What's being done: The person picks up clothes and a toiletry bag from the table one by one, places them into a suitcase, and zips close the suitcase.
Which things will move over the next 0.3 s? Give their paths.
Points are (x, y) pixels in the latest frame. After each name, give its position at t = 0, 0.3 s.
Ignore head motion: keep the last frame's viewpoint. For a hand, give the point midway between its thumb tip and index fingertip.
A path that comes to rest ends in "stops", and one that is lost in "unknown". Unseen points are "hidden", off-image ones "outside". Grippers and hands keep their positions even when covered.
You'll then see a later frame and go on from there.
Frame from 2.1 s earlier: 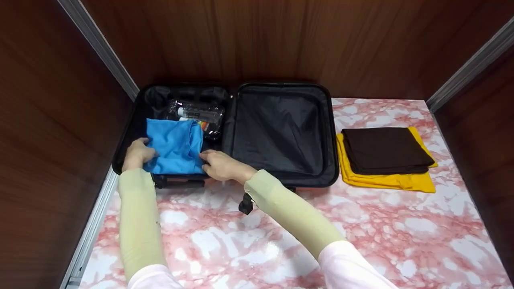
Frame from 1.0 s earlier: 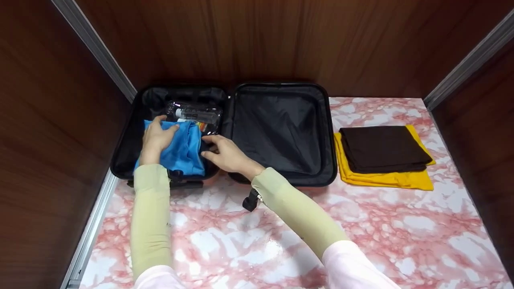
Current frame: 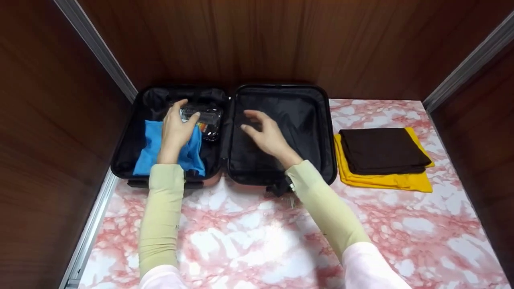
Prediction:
left hand: (197, 104) (207, 100)
right hand: (248, 116) (268, 108)

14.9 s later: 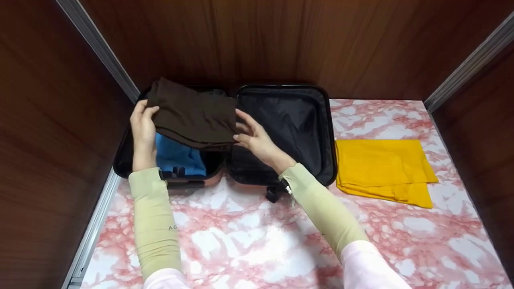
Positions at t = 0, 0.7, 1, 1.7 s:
dark brown folded garment: hidden (186, 123) (186, 126) (181, 134)

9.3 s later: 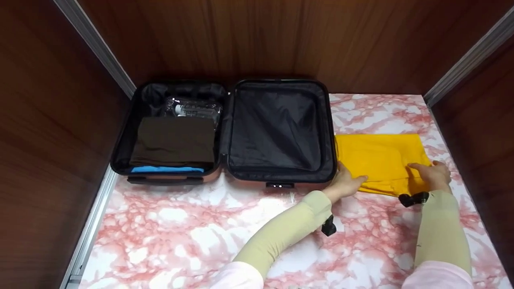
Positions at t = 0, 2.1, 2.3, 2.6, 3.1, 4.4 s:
yellow folded garment: (382, 164) hidden (384, 179) (388, 176) (393, 164) (374, 140)

